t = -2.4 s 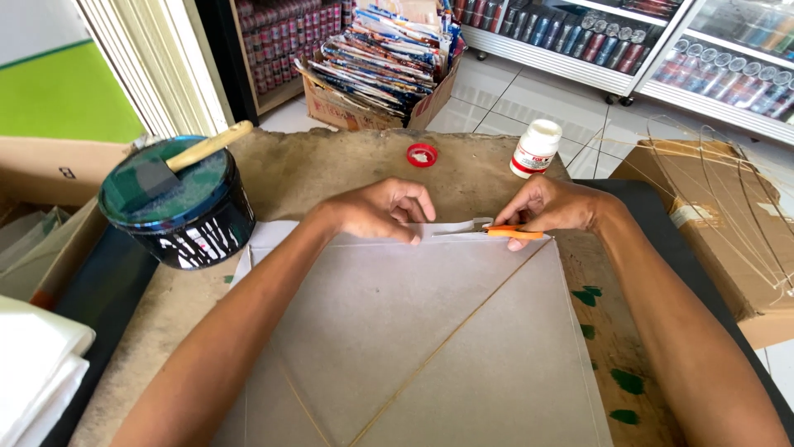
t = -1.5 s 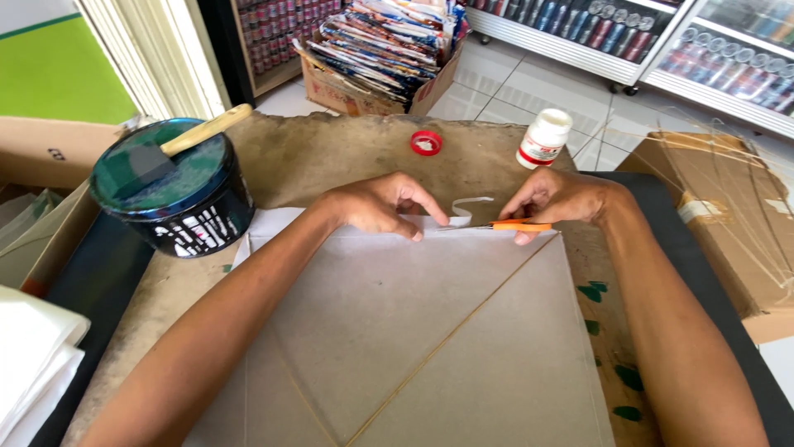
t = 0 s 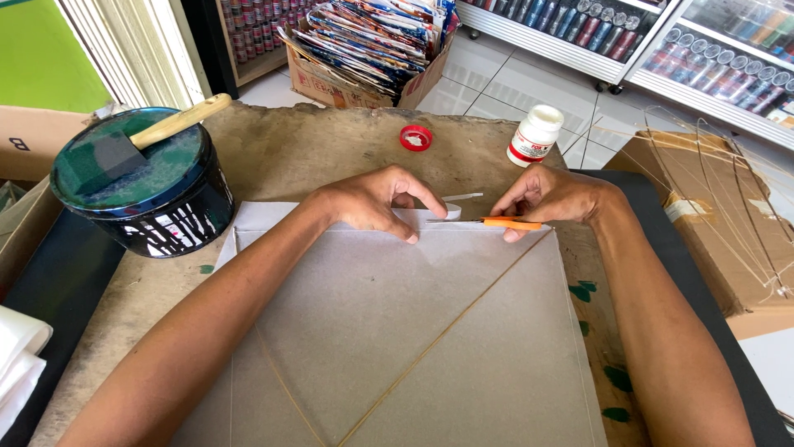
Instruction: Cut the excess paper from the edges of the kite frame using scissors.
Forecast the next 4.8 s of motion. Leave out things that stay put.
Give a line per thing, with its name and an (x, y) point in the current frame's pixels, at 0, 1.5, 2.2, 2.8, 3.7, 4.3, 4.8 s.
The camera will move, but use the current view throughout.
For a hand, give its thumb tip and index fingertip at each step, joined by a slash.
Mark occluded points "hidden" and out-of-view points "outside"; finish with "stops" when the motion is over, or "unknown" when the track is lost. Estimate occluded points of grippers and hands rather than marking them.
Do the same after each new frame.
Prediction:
left hand: (415, 240)/(446, 218) (415, 240)/(447, 216) (414, 240)/(448, 215) (422, 226)/(447, 214) (426, 237)/(464, 216) (429, 237)/(465, 211) (429, 235)/(463, 206)

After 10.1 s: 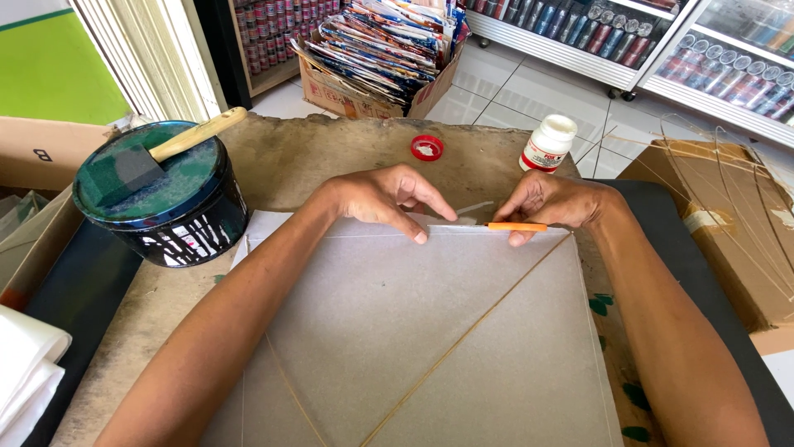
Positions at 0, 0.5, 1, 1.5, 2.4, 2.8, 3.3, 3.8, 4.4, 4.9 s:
left hand: (426, 245)/(458, 217) (424, 244)/(455, 220) (428, 240)/(459, 215) (428, 242)/(460, 215) (429, 244)/(462, 217) (429, 245)/(463, 216) (430, 247)/(463, 217) (407, 236)/(436, 210) (397, 237)/(430, 216) (400, 236)/(432, 213)

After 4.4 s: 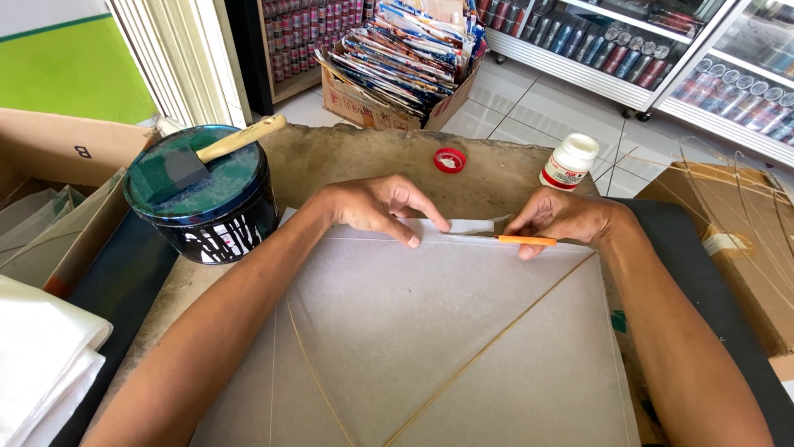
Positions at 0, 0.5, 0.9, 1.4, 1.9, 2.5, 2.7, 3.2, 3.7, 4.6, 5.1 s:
orange-handled scissors: (507, 238) (508, 237) (506, 238) (502, 238) (502, 239) (499, 239) (499, 239) (496, 240) (492, 240) (488, 242) (485, 242)
right hand: (520, 265)/(492, 242) (522, 262)/(493, 241) (519, 262)/(490, 240) (516, 264)/(489, 243) (513, 263)/(487, 244) (511, 263)/(484, 242) (512, 264)/(484, 243) (509, 266)/(482, 245) (505, 266)/(480, 246) stops

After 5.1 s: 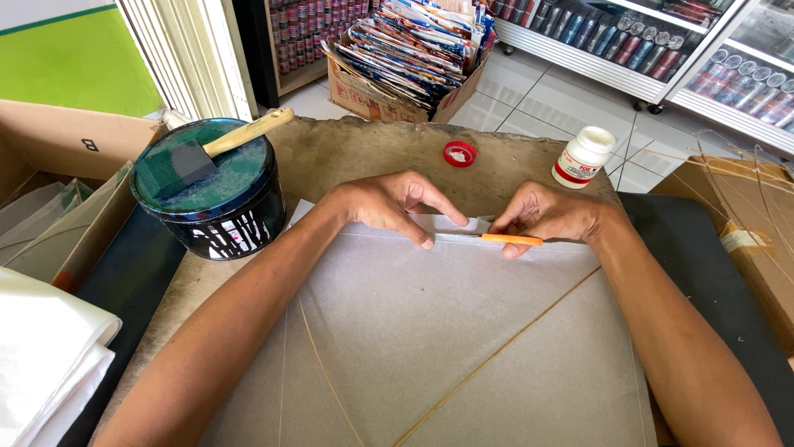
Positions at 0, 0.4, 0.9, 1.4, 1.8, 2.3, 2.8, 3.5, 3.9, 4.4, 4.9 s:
left hand: (427, 247)/(466, 219) (428, 248)/(466, 221) (429, 251)/(469, 221) (431, 252)/(470, 220) (425, 249)/(463, 217) (408, 236)/(445, 209) (421, 235)/(444, 215) (430, 224)/(446, 214) (425, 237)/(449, 218) (424, 240)/(455, 214) (424, 241)/(455, 213)

